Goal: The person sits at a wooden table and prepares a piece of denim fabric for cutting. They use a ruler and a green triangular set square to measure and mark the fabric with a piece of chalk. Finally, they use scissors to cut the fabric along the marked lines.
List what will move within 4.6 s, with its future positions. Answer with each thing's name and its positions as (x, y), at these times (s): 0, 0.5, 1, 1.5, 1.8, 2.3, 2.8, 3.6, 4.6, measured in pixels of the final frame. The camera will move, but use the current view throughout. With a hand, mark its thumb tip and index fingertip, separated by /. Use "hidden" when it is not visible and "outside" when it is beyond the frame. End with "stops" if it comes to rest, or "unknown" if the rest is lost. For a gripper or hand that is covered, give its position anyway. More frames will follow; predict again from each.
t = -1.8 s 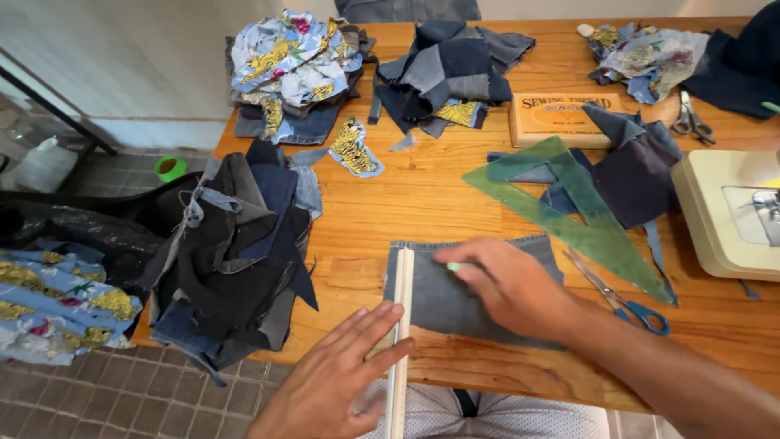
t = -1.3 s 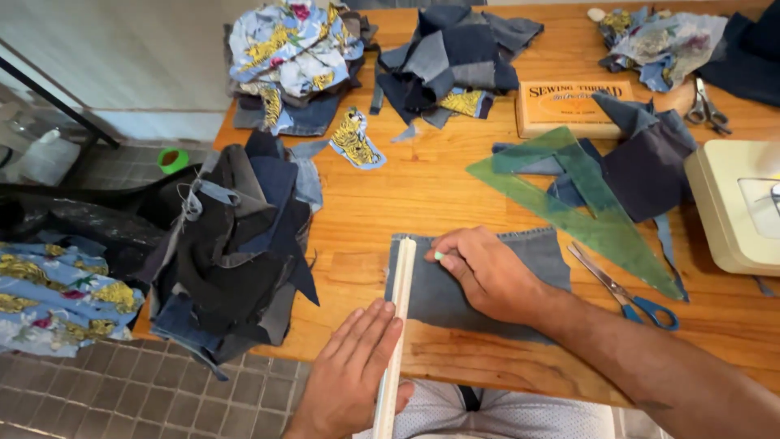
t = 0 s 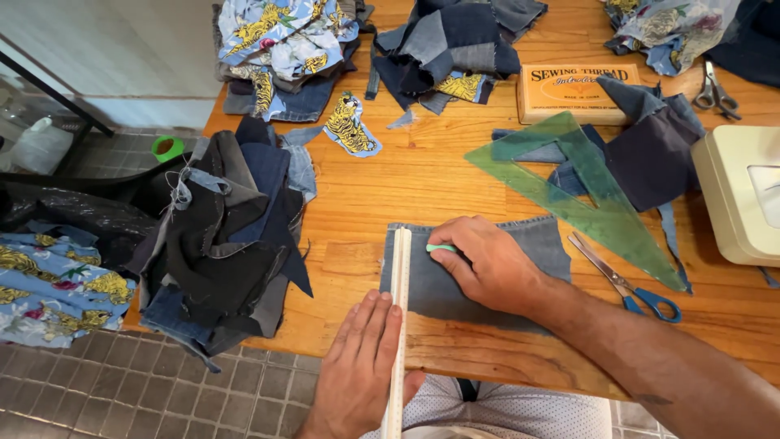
white ruler: (397, 334) (396, 326) (389, 324) (390, 323) (390, 322) (387, 324) (386, 325) (384, 326) (369, 333)
light green chalk: (440, 248) (440, 249) (440, 249) (440, 248) (439, 249) (418, 293) (410, 288) (408, 292) (490, 202)
left hand: (426, 375)/(399, 310) (418, 362)/(402, 307) (411, 357)/(397, 307) (427, 376)/(396, 303) (427, 375)/(396, 303) (426, 372)/(393, 300) (426, 372)/(391, 299) (425, 373)/(393, 299) (397, 363)/(373, 295)
right hand: (436, 253)/(433, 244) (435, 253)/(432, 246) (436, 253)/(433, 247) (435, 253)/(432, 248) (435, 254)/(432, 248) (419, 293)/(418, 289) (412, 288)/(397, 277) (417, 284)/(398, 288) (496, 205)/(489, 198)

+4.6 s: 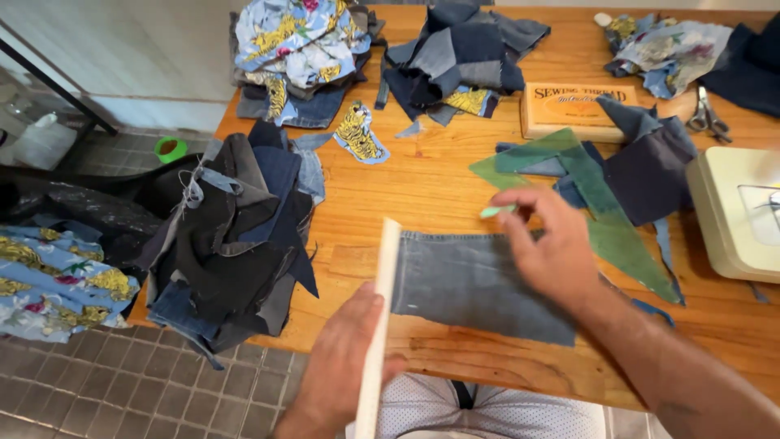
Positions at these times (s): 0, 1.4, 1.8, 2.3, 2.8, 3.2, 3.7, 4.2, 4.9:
white ruler: (377, 332) (346, 273) stops
green triangular set square: (573, 201) (507, 246) (478, 292) (471, 291) (508, 207) (612, 219) (630, 182) (490, 302) (466, 294)
light green chalk: (495, 211) (513, 232) stops
left hand: (401, 364)/(379, 297) (397, 297)/(408, 235) (397, 308)/(401, 240) (396, 309)/(401, 240) (351, 219)/(384, 207) (452, 249)/(436, 248) (494, 240)/(517, 302) (394, 349)/(408, 350) (507, 391)/(481, 313)
right hand: (501, 214)/(495, 206) (545, 248)/(532, 199) (488, 280)/(480, 251) (480, 275)/(469, 247) (530, 223)/(538, 202) (537, 304)/(547, 228) (569, 313)/(648, 150) (558, 309)/(539, 277) (512, 323)/(484, 287)

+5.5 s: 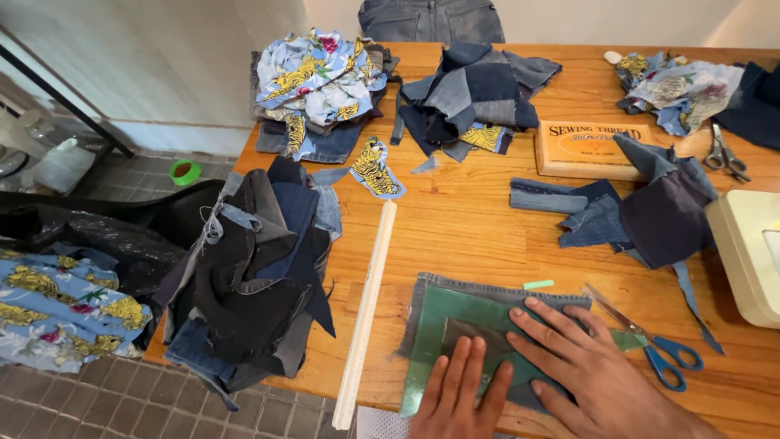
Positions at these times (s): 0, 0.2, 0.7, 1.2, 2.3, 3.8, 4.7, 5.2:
light green chalk: (537, 284) (537, 284) (537, 284) (537, 284) (487, 287) (479, 289) (458, 285) (535, 298)
grey-blue rectangular denim piece: (494, 335) (493, 334) (509, 342) stops
left hand: (506, 389)/(509, 362) (514, 390)/(515, 362) (530, 386)/(502, 327) (527, 395)/(503, 326) (530, 402)/(501, 323) stops
right hand: (532, 378)/(505, 333) (538, 371)/(505, 331) (544, 372)/(510, 334) (542, 371)/(517, 335) (487, 290)/(485, 281) (479, 291)/(481, 295) (462, 285)/(453, 284) (472, 289)/(465, 290)

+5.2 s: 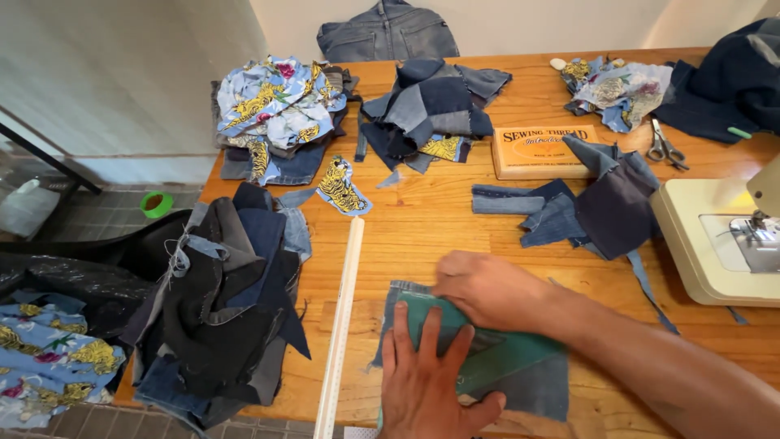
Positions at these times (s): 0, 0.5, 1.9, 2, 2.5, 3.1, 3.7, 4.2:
green triangular set square: (470, 346) (465, 347) (384, 263) (378, 250) (389, 258) (414, 239) stops
light green chalk: (496, 298) (566, 302) (568, 261) stops
grey-blue rectangular denim piece: (478, 348) (478, 348) (469, 314) (479, 325) (479, 353) (499, 295) (502, 340) (481, 345)
blue-handled scissors: (617, 335) (617, 335) (617, 335) (617, 335) (613, 336) (626, 402) outside outside
left hand: (500, 401)/(469, 329) (502, 400)/(468, 332) (338, 201)/(370, 208) (324, 202)/(358, 203) (402, 238)/(416, 222) (536, 422)/(531, 327) (536, 438)/(543, 431) outside
right hand: (440, 295)/(435, 297) (578, 305)/(576, 307) (561, 367)/(535, 344) (563, 380)/(546, 359) (621, 350)/(609, 328) outside/(626, 397) outside/(584, 432) outside

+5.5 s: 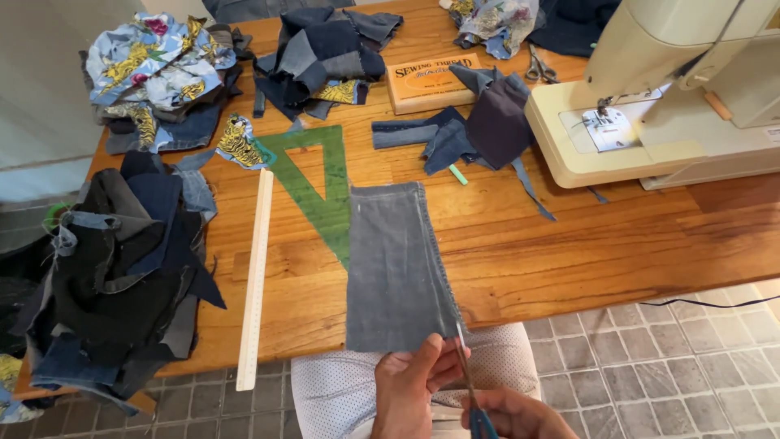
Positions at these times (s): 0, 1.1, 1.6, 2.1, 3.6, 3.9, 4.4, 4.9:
grey-blue rectangular denim piece: (396, 271) (397, 275) (399, 274) (399, 276) (399, 277) (402, 284) (403, 289) (403, 293)
blue-handled scissors: (472, 396) (459, 388) (457, 381) (457, 381) (455, 375) (455, 369) (458, 367) (459, 363)
left hand: (437, 335)/(458, 345) (435, 339)/(465, 347) (440, 343)/(452, 347) (440, 341)/(457, 349) (445, 347)/(464, 357) (445, 355)/(453, 360) (447, 366)/(440, 340) (445, 374)/(438, 336)
right hand: (494, 436)/(465, 401) (466, 418)/(453, 391) (466, 417)/(455, 384) (464, 417)/(455, 383) (461, 414)/(456, 381) (463, 410)/(454, 370) (462, 409)/(458, 378) (472, 403)/(465, 375)

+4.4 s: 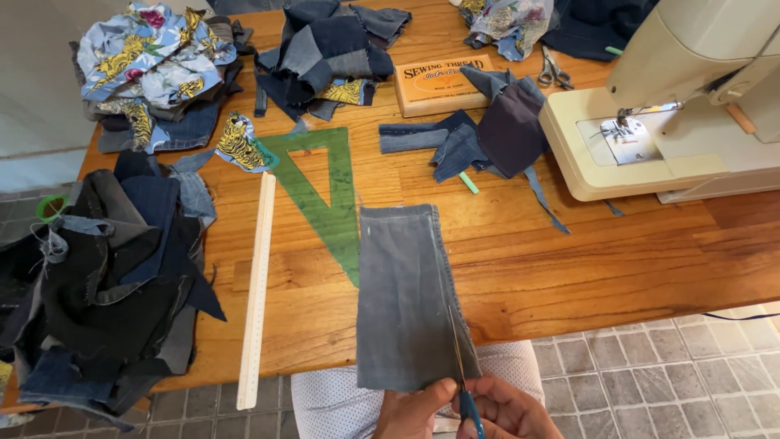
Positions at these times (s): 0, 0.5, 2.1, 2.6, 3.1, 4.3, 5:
grey-blue rectangular denim piece: (408, 299) (407, 303) hidden hidden (414, 329) (424, 337) (423, 337)
blue-handled scissors: (463, 380) (465, 377) (462, 364) (461, 366) (468, 372) stops
right hand: (466, 423)/(461, 389) (477, 417)/(469, 386) (467, 404)/(456, 378) (466, 402)/(451, 372) (470, 413)/(463, 390) (469, 412)/(457, 388) (466, 405)/(457, 377)

